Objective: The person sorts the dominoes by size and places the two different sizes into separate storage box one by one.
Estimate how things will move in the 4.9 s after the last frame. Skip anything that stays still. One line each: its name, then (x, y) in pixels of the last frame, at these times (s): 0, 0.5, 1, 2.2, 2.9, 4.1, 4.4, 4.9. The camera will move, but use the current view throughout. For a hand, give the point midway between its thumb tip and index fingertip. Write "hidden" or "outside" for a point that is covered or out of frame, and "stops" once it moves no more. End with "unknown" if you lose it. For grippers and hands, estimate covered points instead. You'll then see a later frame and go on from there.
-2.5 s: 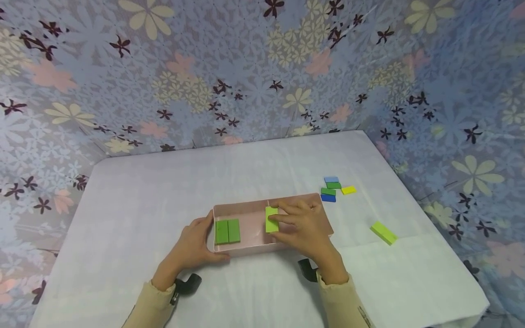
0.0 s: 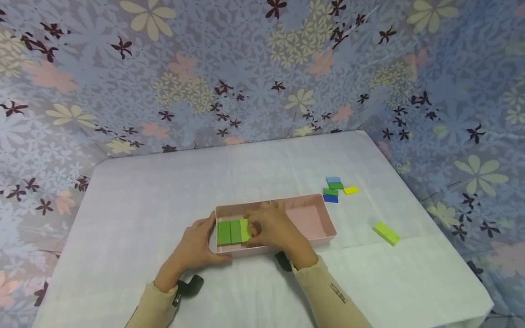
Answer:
right hand: (259, 241) (258, 241) (258, 240) (260, 223) (297, 207) (330, 205) (347, 209) (379, 216)

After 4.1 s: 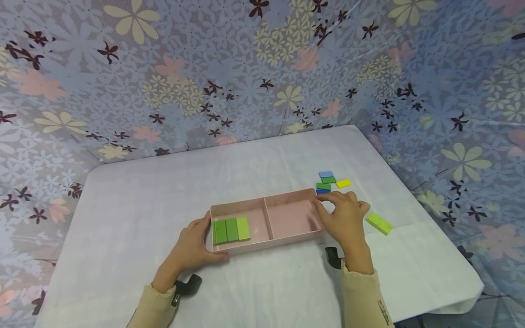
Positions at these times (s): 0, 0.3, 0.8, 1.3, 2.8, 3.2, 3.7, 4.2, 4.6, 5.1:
large lime-green domino: (379, 223) (379, 223) (379, 223) (379, 223) (375, 218) (374, 218) (364, 211) (353, 202) (340, 197) (328, 197)
right hand: (322, 199) (338, 202) (370, 208) (390, 223) (386, 221) (383, 224) (372, 210) (359, 201) (347, 196) (335, 196)

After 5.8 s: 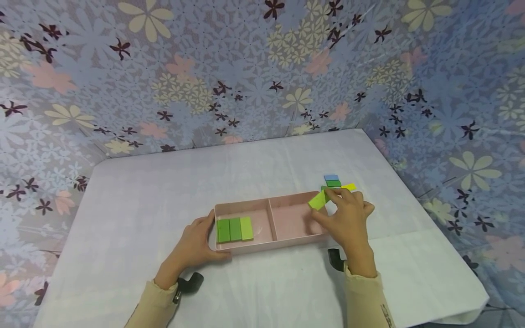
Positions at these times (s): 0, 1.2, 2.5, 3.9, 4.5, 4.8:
large lime-green domino: (318, 200) (275, 209) (259, 225) (259, 230) stops
right hand: (324, 199) (280, 209) (263, 225) (264, 232) stops

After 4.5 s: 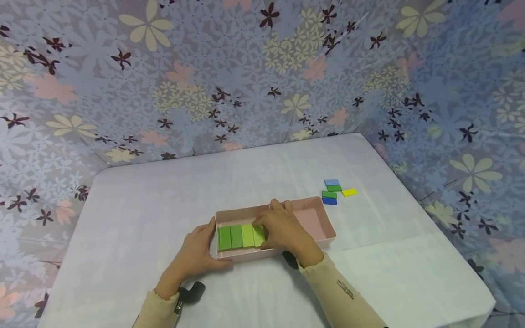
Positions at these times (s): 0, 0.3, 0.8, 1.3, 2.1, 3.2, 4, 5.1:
right hand: (263, 239) (264, 240) (265, 233) (276, 209) (310, 200) (340, 194) (338, 196) (336, 200)

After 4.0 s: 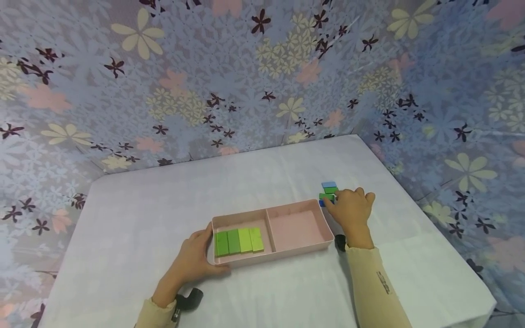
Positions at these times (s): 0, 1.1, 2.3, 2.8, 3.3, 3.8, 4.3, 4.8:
right hand: (335, 198) (333, 202) (334, 203) (334, 203) (331, 198) (332, 198) (327, 202) (321, 207)

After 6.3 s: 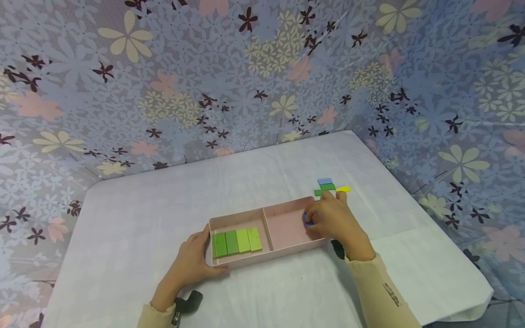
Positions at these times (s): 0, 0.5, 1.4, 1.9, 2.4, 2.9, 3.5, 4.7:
right hand: (313, 226) (314, 226) (316, 225) (318, 224) (315, 222) (315, 209) (326, 200) (349, 186)

